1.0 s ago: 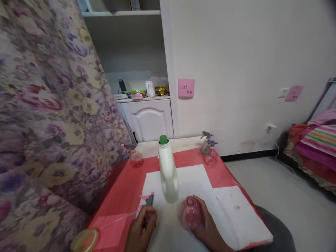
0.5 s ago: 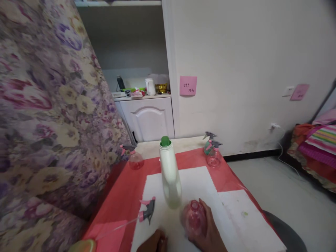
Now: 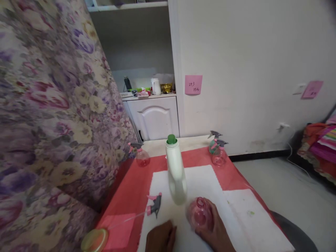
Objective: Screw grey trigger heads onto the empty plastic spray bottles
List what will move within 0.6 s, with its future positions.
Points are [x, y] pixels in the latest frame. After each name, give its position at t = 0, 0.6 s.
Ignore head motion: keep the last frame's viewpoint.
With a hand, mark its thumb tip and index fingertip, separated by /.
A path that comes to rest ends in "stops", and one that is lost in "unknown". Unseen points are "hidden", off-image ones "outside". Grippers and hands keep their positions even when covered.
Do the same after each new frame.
left hand: [172, 227]/[171, 237] [171, 220]/[170, 229]
right hand: [200, 226]/[204, 201] [198, 218]/[203, 201]

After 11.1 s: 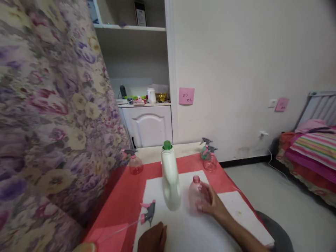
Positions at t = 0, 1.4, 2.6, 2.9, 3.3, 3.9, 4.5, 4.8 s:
translucent pink spray bottle: [198, 195] [199, 226] [198, 225] [200, 227] [201, 227] [201, 229] [205, 229] [203, 232]
grey and pink trigger head: [149, 211] hidden [195, 191] [202, 196] [202, 197] [200, 200] stops
right hand: [197, 204]/[199, 183] [203, 244]/[200, 210] [198, 244]/[200, 208] [197, 241]/[200, 208] [198, 244]/[201, 208] [199, 242]/[201, 208] [206, 218]/[201, 204] [200, 213]/[198, 212]

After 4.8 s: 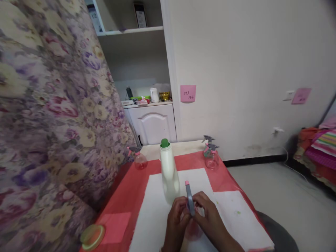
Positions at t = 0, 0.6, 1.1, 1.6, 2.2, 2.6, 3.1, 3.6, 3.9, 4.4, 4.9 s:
left hand: [191, 211]/[191, 204] [191, 203]/[187, 202] [195, 197]/[188, 202] [195, 198]/[188, 204] [193, 200]/[188, 207] [193, 198]/[188, 205] [193, 200]/[188, 206] [193, 200]/[189, 205] stops
right hand: [192, 209]/[189, 208] [191, 210]/[191, 210] [193, 211]/[193, 210] [190, 209]/[193, 209] [189, 205]/[191, 207] [189, 205]/[191, 207] [191, 204]/[192, 204] [191, 205]/[189, 203] [189, 204]/[190, 204] [190, 204]/[188, 201] [190, 203]/[190, 204]

